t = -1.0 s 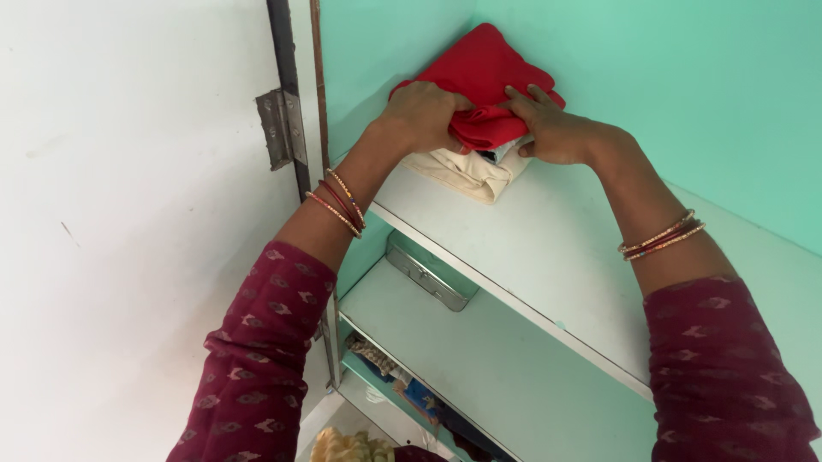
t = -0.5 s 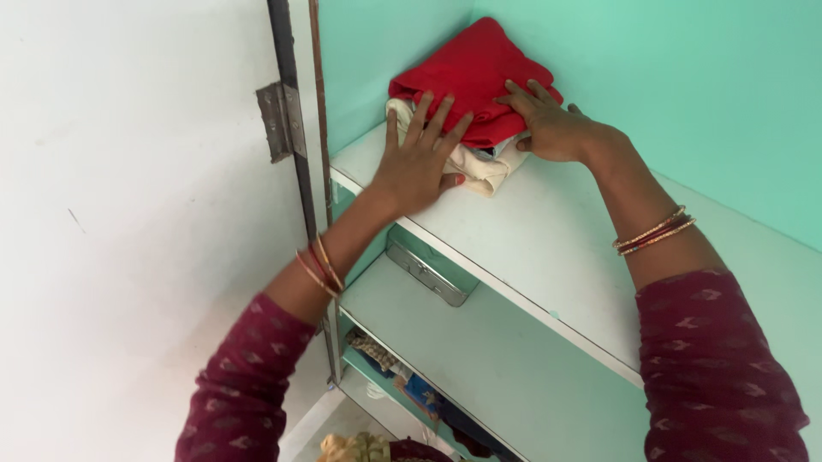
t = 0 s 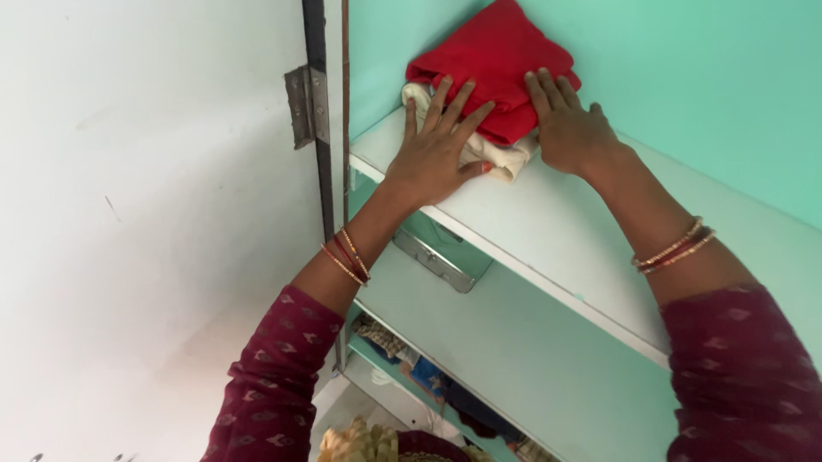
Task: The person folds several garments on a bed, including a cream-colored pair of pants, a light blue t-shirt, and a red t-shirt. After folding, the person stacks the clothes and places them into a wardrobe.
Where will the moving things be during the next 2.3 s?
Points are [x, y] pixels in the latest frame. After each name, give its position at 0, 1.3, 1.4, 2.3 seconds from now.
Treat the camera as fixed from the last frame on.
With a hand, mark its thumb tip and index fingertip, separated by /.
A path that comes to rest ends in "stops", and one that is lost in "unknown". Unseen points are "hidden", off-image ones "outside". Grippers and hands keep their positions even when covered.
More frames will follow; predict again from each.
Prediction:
stack of folded clothes with red top: [491, 87] [532, 166] stops
left hand: [494, 171]/[489, 104] [565, 252]/[585, 182] [599, 307]/[620, 246] [630, 322]/[627, 283]
right hand: [541, 138]/[529, 75] [720, 386]/[724, 359] [711, 388]/[712, 360] [654, 355]/[654, 330]

